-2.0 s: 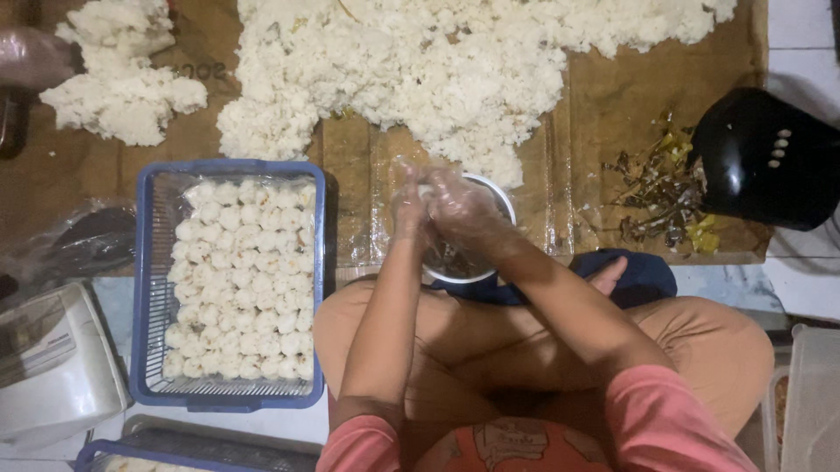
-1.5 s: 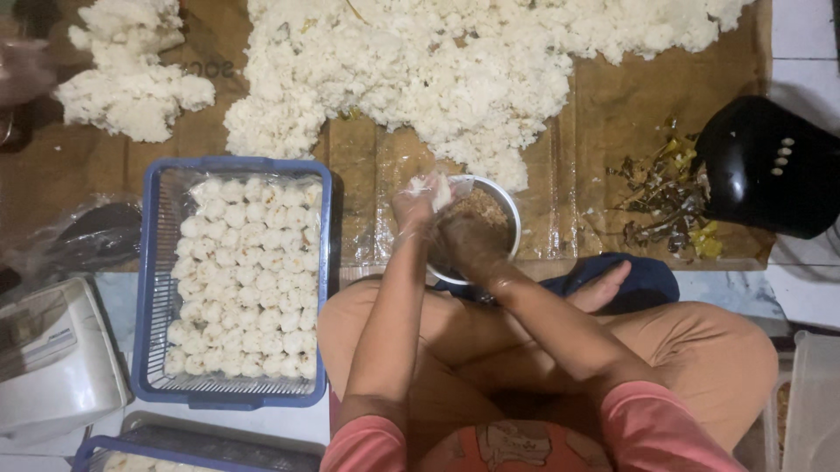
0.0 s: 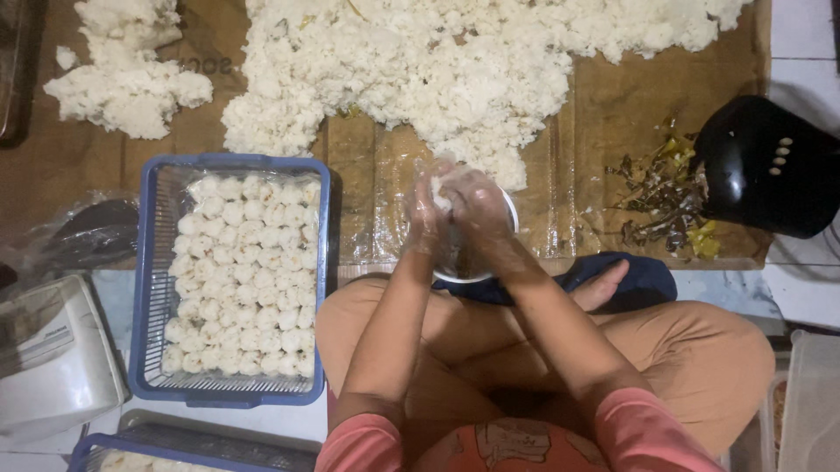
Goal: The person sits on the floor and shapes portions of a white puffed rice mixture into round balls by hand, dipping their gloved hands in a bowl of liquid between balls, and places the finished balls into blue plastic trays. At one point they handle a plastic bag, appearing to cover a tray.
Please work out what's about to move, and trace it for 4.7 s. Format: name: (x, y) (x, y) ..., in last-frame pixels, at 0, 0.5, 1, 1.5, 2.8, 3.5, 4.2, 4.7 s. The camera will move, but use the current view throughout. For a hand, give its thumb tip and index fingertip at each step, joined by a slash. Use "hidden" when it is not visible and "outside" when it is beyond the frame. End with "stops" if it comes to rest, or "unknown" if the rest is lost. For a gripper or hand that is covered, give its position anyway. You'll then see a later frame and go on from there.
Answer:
white rice ball: (441, 195) (439, 198) (451, 197) (434, 194) (265, 192) (230, 198) (191, 206) (191, 206)
left hand: (428, 170)/(446, 162) (422, 175)/(443, 176) (430, 166)/(454, 178) (423, 171)/(433, 181) (281, 183)/(263, 177) (212, 200)/(204, 196) (442, 180)/(443, 166) (445, 175)/(465, 166)
right hand: (449, 187)/(447, 183) (440, 200)/(439, 193) (454, 161)/(453, 173) (436, 201)/(428, 187) (519, 181)/(522, 177) (527, 188)/(532, 177) (522, 173)/(518, 163) (467, 209)/(464, 185)

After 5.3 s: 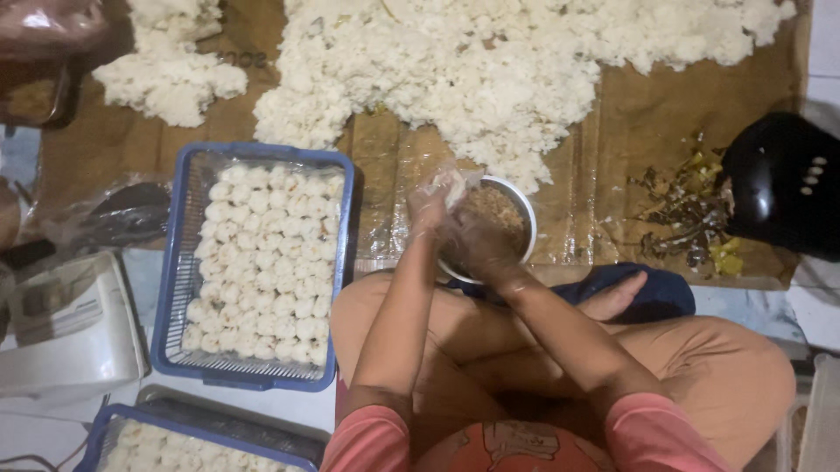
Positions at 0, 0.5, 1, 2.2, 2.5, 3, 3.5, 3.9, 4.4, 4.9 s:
white rice ball: (450, 187) (453, 193) (463, 189) (460, 181) (453, 201) (454, 197) (461, 194) (426, 187) (213, 183) hidden
left hand: (448, 178)/(442, 169) (451, 186)/(452, 165) (455, 187)/(456, 170) (443, 177)/(462, 176) (448, 177)/(450, 180) (432, 169)/(461, 187) (451, 183)/(466, 187) (417, 169)/(425, 172) (219, 165)/(221, 167) (248, 143)/(273, 121)
right hand: (444, 239)/(451, 223) (475, 209)/(480, 218) (473, 195)/(471, 211) (472, 194)/(471, 171) (468, 205)/(458, 202) (538, 192)/(537, 188) (458, 196)/(454, 187) (440, 189)/(440, 192) (599, 170)/(601, 162) (532, 182)/(553, 141)

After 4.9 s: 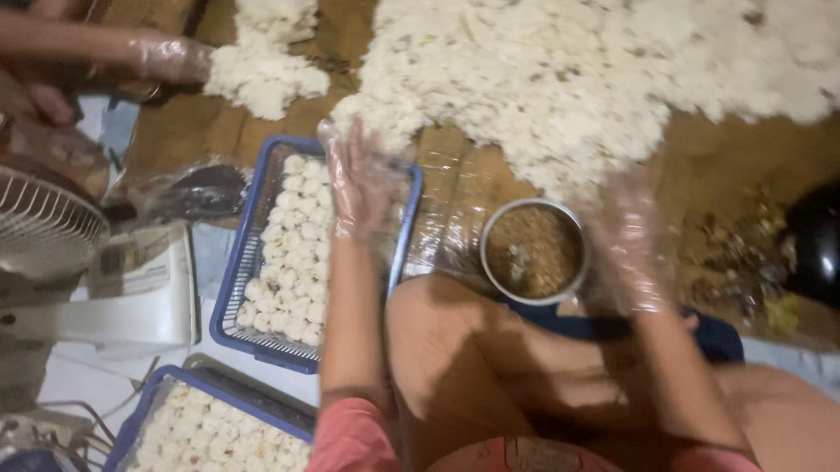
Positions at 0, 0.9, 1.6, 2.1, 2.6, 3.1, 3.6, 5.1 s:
left hand: (326, 141)/(345, 123) (468, 152)/(491, 145) outside unknown
right hand: (587, 212)/(614, 176) (558, 367)/(559, 337) unknown

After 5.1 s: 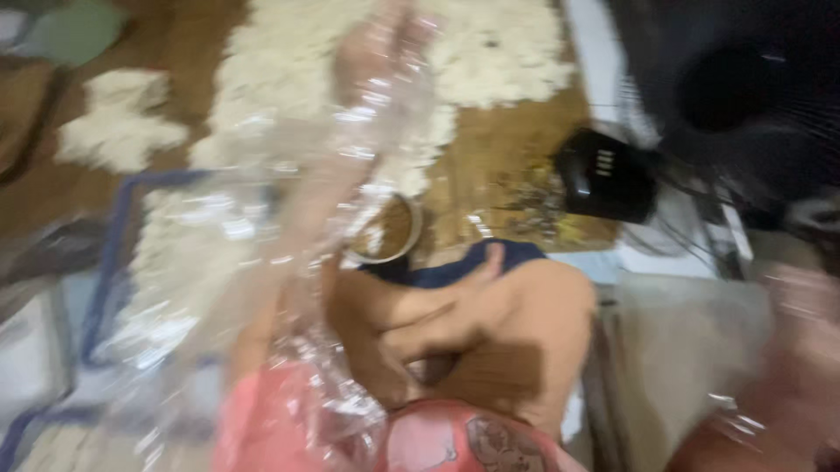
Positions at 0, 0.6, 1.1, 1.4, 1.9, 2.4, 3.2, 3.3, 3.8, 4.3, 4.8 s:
clear plastic sheet: (282, 262) (187, 279) (188, 225) (194, 222) (187, 202) (157, 238) (72, 217) (42, 228) (183, 267) (209, 272) (196, 275)
left hand: outside/(400, 15) (236, 152)/(279, 148) (201, 278)/(159, 238) (220, 290)/(145, 264) (181, 271)/(180, 265) (183, 266)/(180, 255) outside (14, 401)/outside (257, 412)/(241, 410) (293, 311)/(256, 288) (268, 390)/(245, 350)
right hand: (744, 260)/(827, 212) (309, 185)/(302, 161) (279, 161)/(270, 149) (261, 177)/(271, 166) (278, 176)/(284, 166) (221, 212)/(220, 217) (177, 120)/(173, 126) (171, 116)/(167, 120) (275, 208)/(265, 198) (275, 174)/(274, 174) (278, 243)/(259, 230)

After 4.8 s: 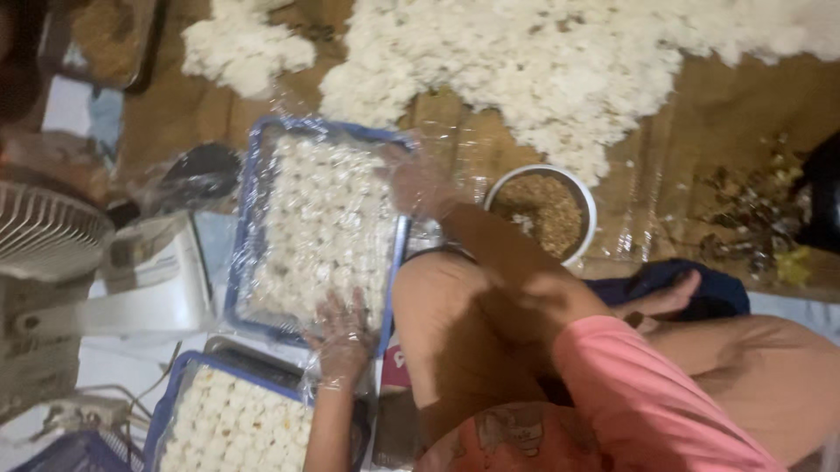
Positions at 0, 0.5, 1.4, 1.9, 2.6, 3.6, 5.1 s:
white rice ball: hidden hidden hidden (582, 169) (493, 195) (505, 182) (521, 178)
left hand: (371, 332)/(353, 292) (364, 199)/(360, 188) (505, 157)/(498, 154) (498, 170)/(494, 159) (479, 151)/(512, 158) (497, 172)/(503, 156) (500, 156)/(513, 171)
right hand: (397, 192)/(378, 172) (604, 99)/(605, 84) (609, 155)/(604, 139) (573, 179)/(575, 167) (499, 197)/(496, 180) (524, 188)/(523, 185) (520, 174)/(513, 159)

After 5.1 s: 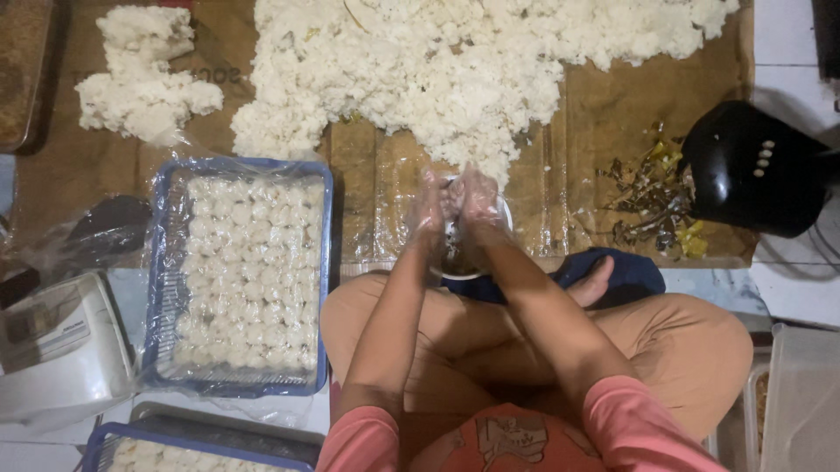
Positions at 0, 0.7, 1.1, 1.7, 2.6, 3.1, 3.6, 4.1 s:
white rice ball: (450, 193) (435, 198) (447, 203) (293, 211) hidden hidden hidden hidden
white rice ball: hidden hidden hidden hidden hidden hidden (507, 174) (432, 199)
left hand: (427, 175)/(444, 187) (439, 180)/(435, 183) (440, 173)/(444, 182) (295, 192)/(304, 198) (421, 178)/(409, 168) (426, 180)/(422, 171) (433, 179)/(442, 177) (410, 172)/(434, 176)
right hand: (448, 189)/(440, 175) (453, 221)/(445, 199) (444, 198)/(442, 193) (529, 177)/(532, 180) (505, 193)/(516, 180) (503, 168)/(498, 163) (502, 185)/(502, 182) (438, 203)/(433, 183)

